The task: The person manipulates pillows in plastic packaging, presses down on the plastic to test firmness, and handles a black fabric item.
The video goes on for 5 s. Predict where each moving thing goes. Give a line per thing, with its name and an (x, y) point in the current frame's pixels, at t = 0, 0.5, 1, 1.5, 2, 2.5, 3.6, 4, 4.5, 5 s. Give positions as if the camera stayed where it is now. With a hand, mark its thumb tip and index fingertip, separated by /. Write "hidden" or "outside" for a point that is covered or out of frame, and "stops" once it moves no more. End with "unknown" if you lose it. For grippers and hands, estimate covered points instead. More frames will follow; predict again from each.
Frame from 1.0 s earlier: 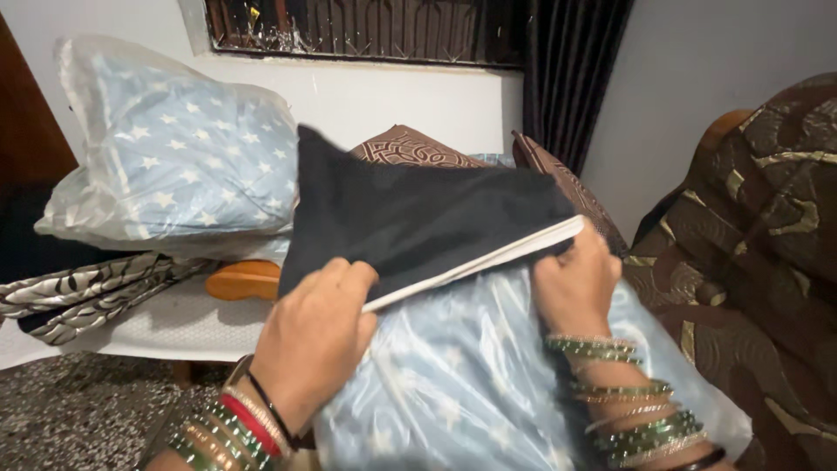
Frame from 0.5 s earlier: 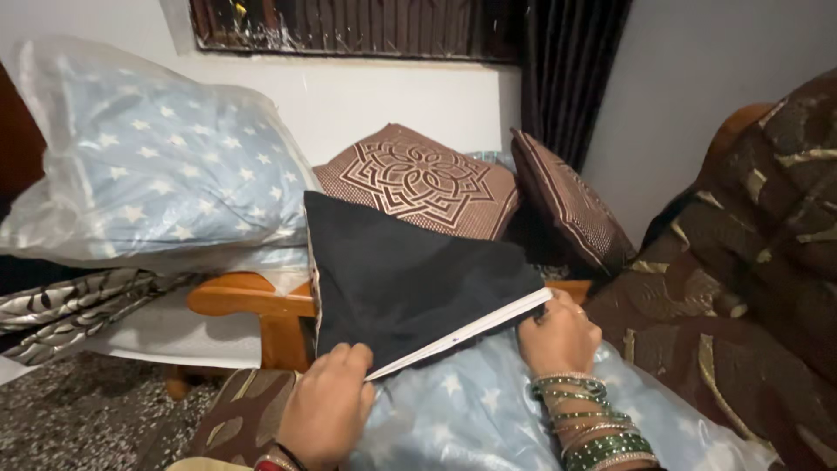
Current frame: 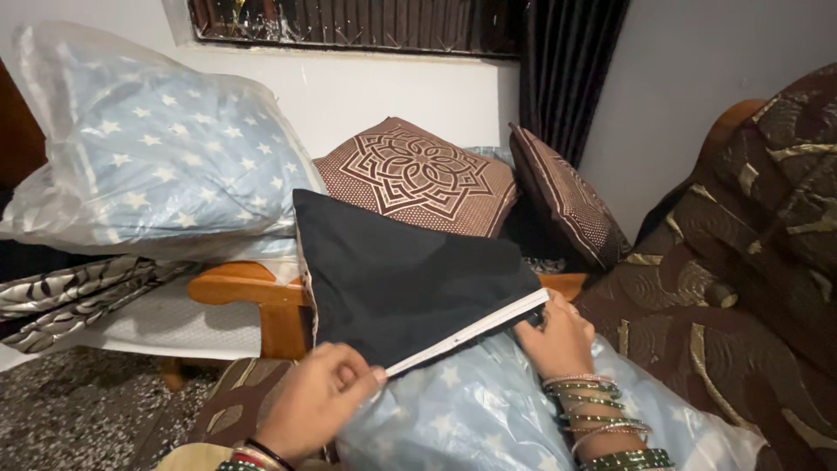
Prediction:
black cushion cover with white zipper and patterned front: (403, 280) (401, 277) (266, 132) (205, 211) (239, 231) (181, 220) (237, 280) (229, 207) (306, 256) (305, 266)
blue star pillow in plastic packaging: (484, 412) (465, 414) (391, 359) (300, 381) (347, 379) (353, 344) (326, 385) (399, 316) (469, 341) (444, 363)
left hand: (371, 376)/(356, 368) (354, 349)/(365, 367) (297, 151)/(324, 197) (282, 212)/(241, 226) (339, 273)/(329, 233) (286, 197)/(282, 169) (273, 271)/(327, 183) (243, 174)/(245, 97) (303, 355)/(325, 319) (318, 316)/(327, 309)
right hand: (518, 316)/(535, 292) (521, 314)/(534, 299) (413, 300)/(421, 304) (390, 190)/(358, 268) (390, 301)/(378, 279) (382, 236)/(354, 208) (363, 289)/(339, 270) (377, 114)/(332, 78) (355, 388)/(335, 344) (418, 305)/(448, 260)

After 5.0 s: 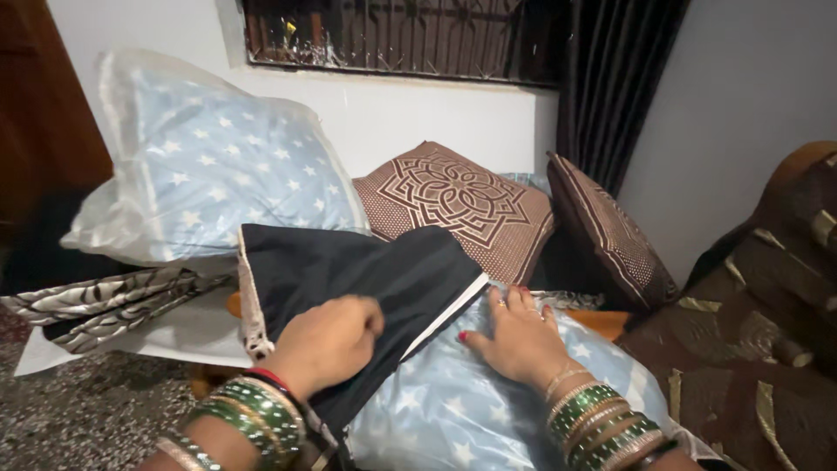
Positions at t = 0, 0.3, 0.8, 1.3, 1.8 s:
black cushion cover with white zipper and patterned front: (353, 288) (352, 285) (338, 299) (335, 287) (335, 290)
blue star pillow in plastic packaging: (490, 399) (500, 390) (507, 368) (496, 375) (506, 362)
left hand: (364, 340)/(372, 333) (425, 326)/(397, 293) (413, 336)/(386, 295) (409, 328)/(383, 293) (461, 300)/(454, 280)
right hand: (462, 335)/(493, 288) (458, 322)/(495, 274) (453, 315)/(485, 267) (477, 299)/(487, 269) (481, 293)/(499, 283)

